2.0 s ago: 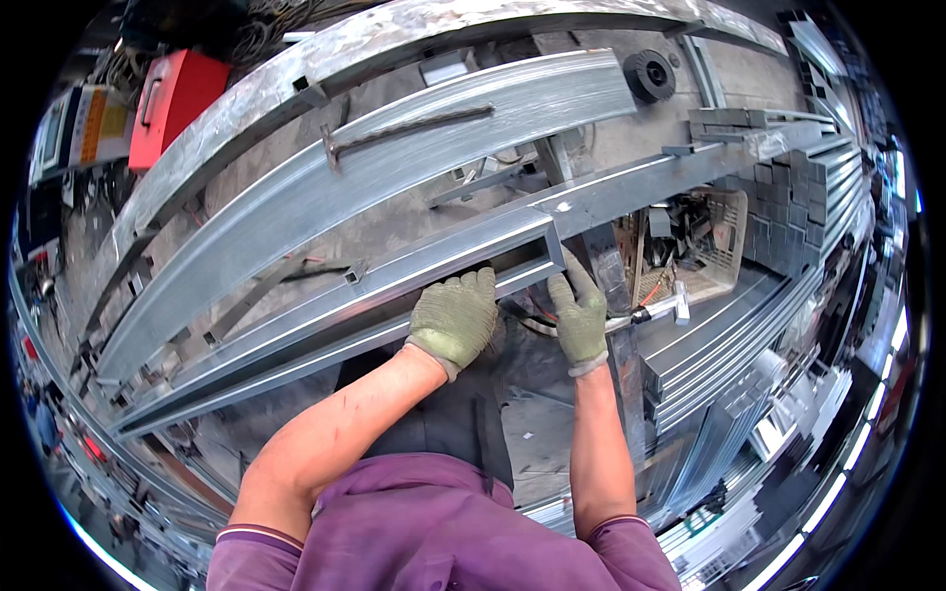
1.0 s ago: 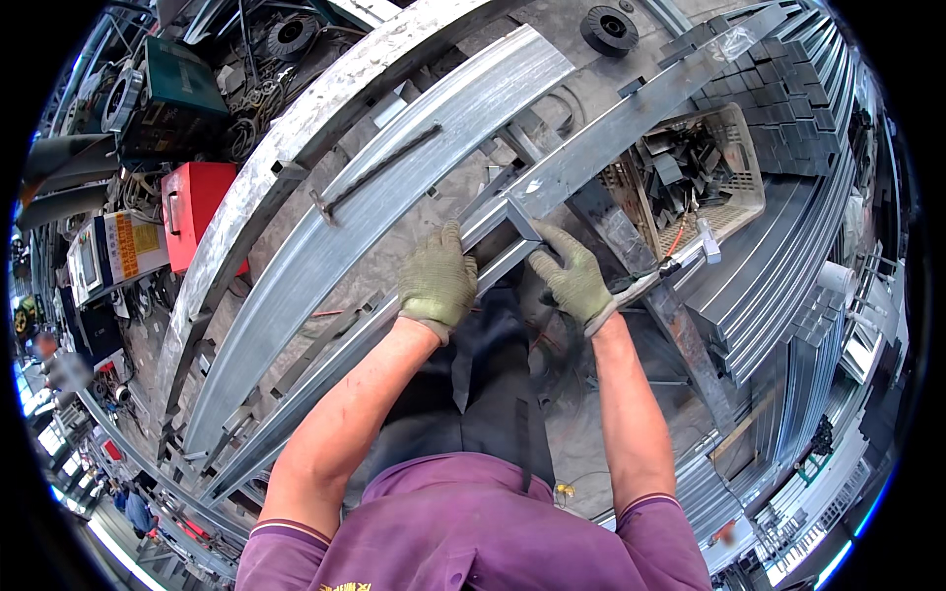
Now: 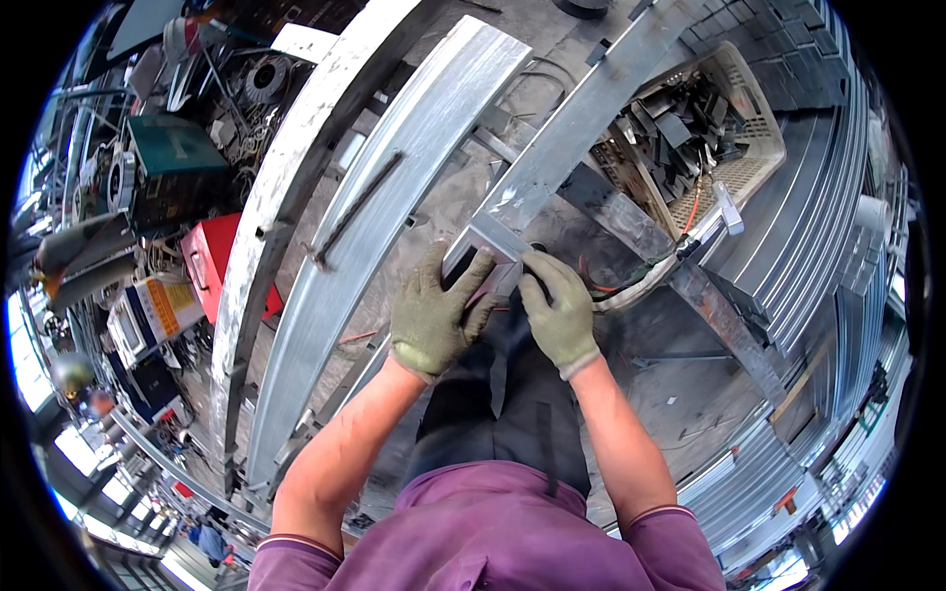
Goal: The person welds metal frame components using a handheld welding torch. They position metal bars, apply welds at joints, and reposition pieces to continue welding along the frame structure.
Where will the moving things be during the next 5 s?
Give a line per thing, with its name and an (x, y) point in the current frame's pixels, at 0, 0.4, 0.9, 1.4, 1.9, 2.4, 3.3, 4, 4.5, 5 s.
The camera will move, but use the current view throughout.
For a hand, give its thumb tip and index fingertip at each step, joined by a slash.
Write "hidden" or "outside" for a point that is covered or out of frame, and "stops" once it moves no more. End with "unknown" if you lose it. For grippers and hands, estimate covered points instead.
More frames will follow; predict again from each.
handheld welding torch: (727, 207) (727, 207) (727, 207) (726, 205) (763, 238) (631, 438) (415, 402) (397, 402) stops
short metal end piece: (494, 244) (479, 256) (476, 265) (496, 262) (507, 253) (507, 239) stops
left hand: (488, 302)/(486, 252) (479, 309)/(475, 263) (482, 318)/(477, 271) (494, 316)/(491, 266) (503, 305)/(498, 255) (500, 289)/(499, 243) stops
right hand: (534, 279)/(536, 255) (713, 261)/(716, 261) (702, 224)/(708, 238) (702, 221)/(705, 229) (755, 248)/(747, 249) (652, 380)/(683, 339) (515, 383)/(523, 371) (502, 381)/(513, 369) stops

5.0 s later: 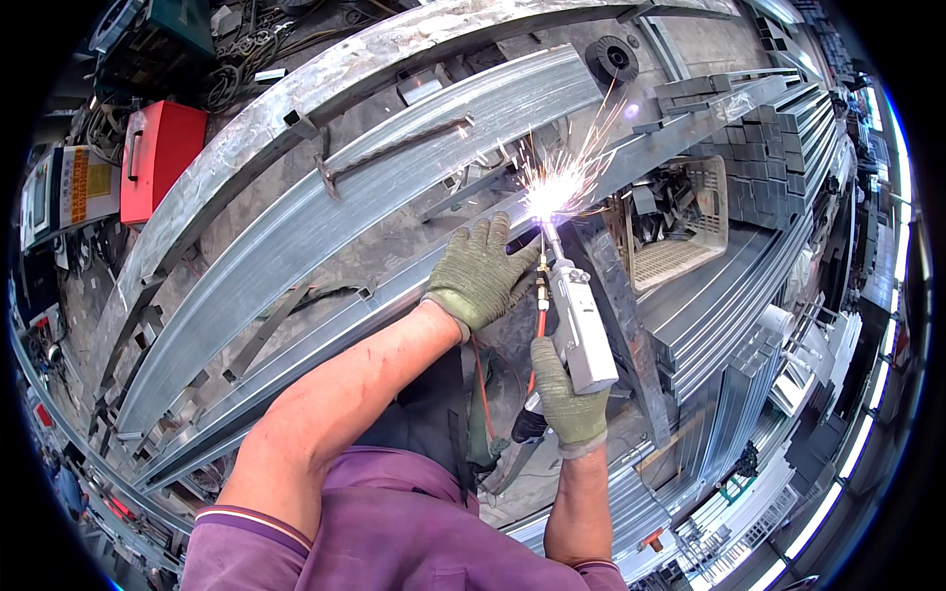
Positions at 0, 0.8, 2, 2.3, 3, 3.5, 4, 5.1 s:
handheld welding torch: (579, 322) (573, 330) (659, 337) (599, 343) (592, 332) (590, 331) (588, 334) (602, 310)
left hand: (530, 277)/(535, 239) (519, 280)/(504, 249) (526, 271)/(501, 240) (519, 277)/(492, 249) (521, 276)/(496, 247) (519, 277)/(497, 245) (518, 278)/(497, 246) (486, 299)/(464, 278)
right hand: (538, 345)/(550, 334) (533, 354)/(543, 345) (617, 367)/(624, 356) (570, 371)/(577, 362) (561, 359)/(567, 354) (557, 360)/(562, 352) (555, 360)/(562, 353) (587, 349)/(590, 327)

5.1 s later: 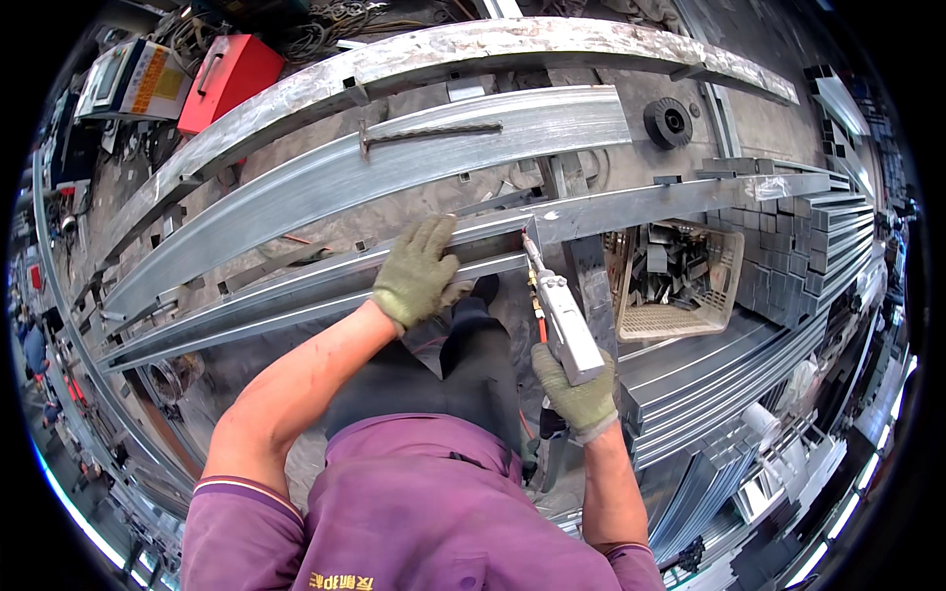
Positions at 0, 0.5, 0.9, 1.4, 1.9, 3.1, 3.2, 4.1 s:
handheld welding torch: (565, 325) (625, 320) (641, 302) (632, 298) (633, 297) (634, 298) (634, 299) (639, 304)
right hand: (539, 356)/(549, 338) (602, 360)/(606, 341) (640, 342)/(637, 325) (637, 336)/(625, 310) (640, 336)/(625, 307) (641, 334)/(633, 310) unknown

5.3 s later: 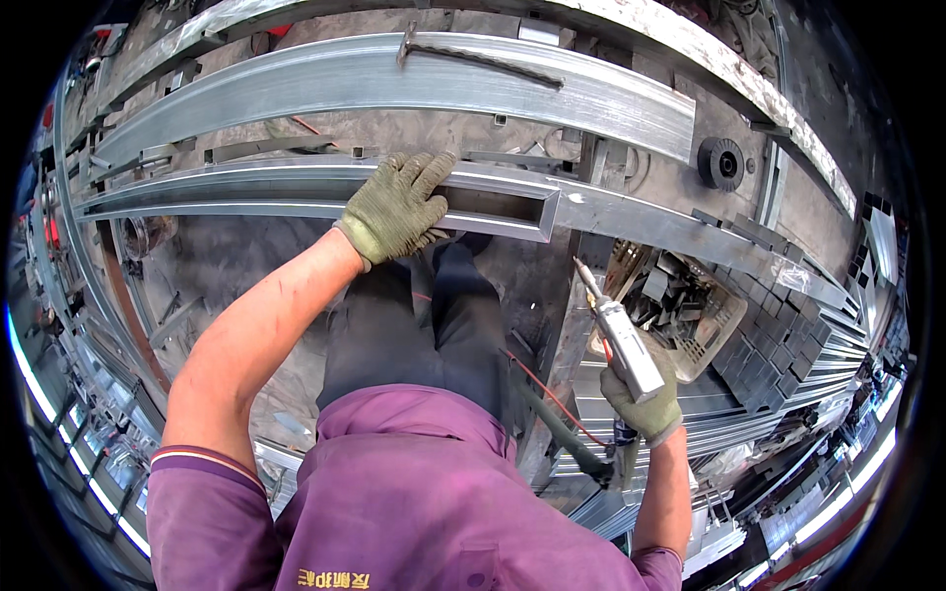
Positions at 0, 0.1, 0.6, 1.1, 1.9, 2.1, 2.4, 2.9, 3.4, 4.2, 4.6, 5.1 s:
handheld welding torch: (625, 346) (628, 350) (605, 354) (598, 345) (598, 350) (581, 352) (566, 356) (558, 353) (570, 376) (191, 220) (145, 195) (127, 172)
left hand: (439, 238)/(431, 207) (438, 239)/(430, 209) (439, 237)/(432, 208) (439, 239)/(435, 207) (439, 234)/(440, 205) (441, 234)/(436, 210) (446, 227)/(442, 205) (454, 223)/(459, 199) (466, 217)/(469, 202) (219, 312)/(219, 306) (198, 317)/(201, 318) (110, 270)/(108, 270)
right hand: (608, 374)/(616, 358) (603, 380)/(612, 369) (583, 386)/(589, 365) (581, 378)/(587, 362) (580, 378)/(588, 363) (562, 379)/(570, 372) (548, 377)/(558, 375) (547, 380)/(559, 373) (543, 383)/(552, 380) (221, 244)/(216, 231) (167, 217)/(166, 209) (144, 191)/(146, 181)

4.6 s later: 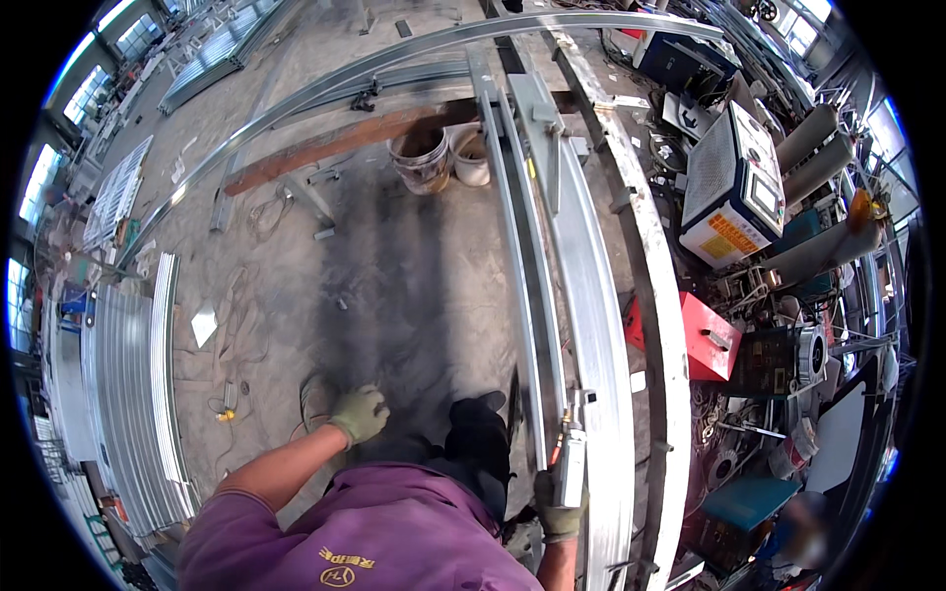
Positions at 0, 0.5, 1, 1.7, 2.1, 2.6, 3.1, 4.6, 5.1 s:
handheld welding torch: (571, 464) (596, 392) (591, 254) (580, 202) (581, 206) (577, 204) (567, 147) stops
short metal end piece: (542, 114) (542, 114) (545, 105) (514, 83) (494, 102) stops
left hand: (386, 410)/(379, 403) (437, 247)/(433, 227) (540, 136)/(545, 112) (512, 91)/(514, 96) (485, 111)/(490, 112) (489, 106)/(492, 106) (492, 116)/(489, 105) (492, 116)/(499, 109) (490, 117)/(497, 108)
right hand: (540, 477)/(548, 476) (560, 410)/(569, 409) (563, 293)/(569, 299) (559, 230)/(568, 240) (565, 235)/(571, 245) (557, 238)/(563, 257) (508, 166)/(521, 166) (506, 169)/(513, 170) (504, 167)/(514, 170)

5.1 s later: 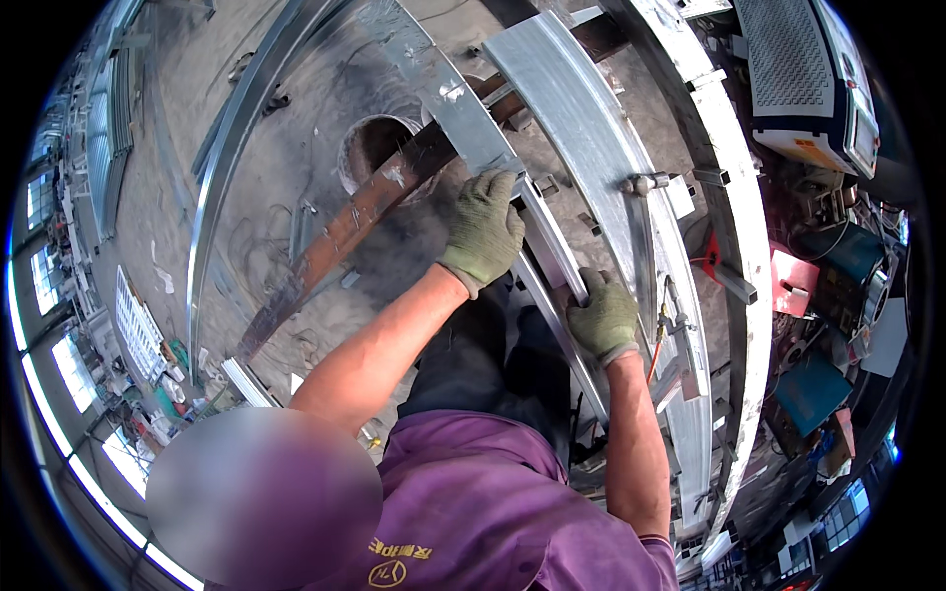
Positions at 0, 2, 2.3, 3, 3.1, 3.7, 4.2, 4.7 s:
left hand: (510, 211)/(513, 174) (510, 207)/(509, 175) (515, 210)/(503, 178) (513, 208)/(503, 183) (513, 208)/(504, 183) (516, 207)/(506, 180) (512, 203)/(502, 174) (501, 197)/(494, 171)
right hand: (571, 296)/(581, 276) (576, 297)/(583, 275) (577, 297)/(582, 277) (579, 301)/(583, 271) (579, 301)/(584, 271) (579, 296)/(586, 272) (681, 408)/(697, 399) (665, 356)/(663, 350)

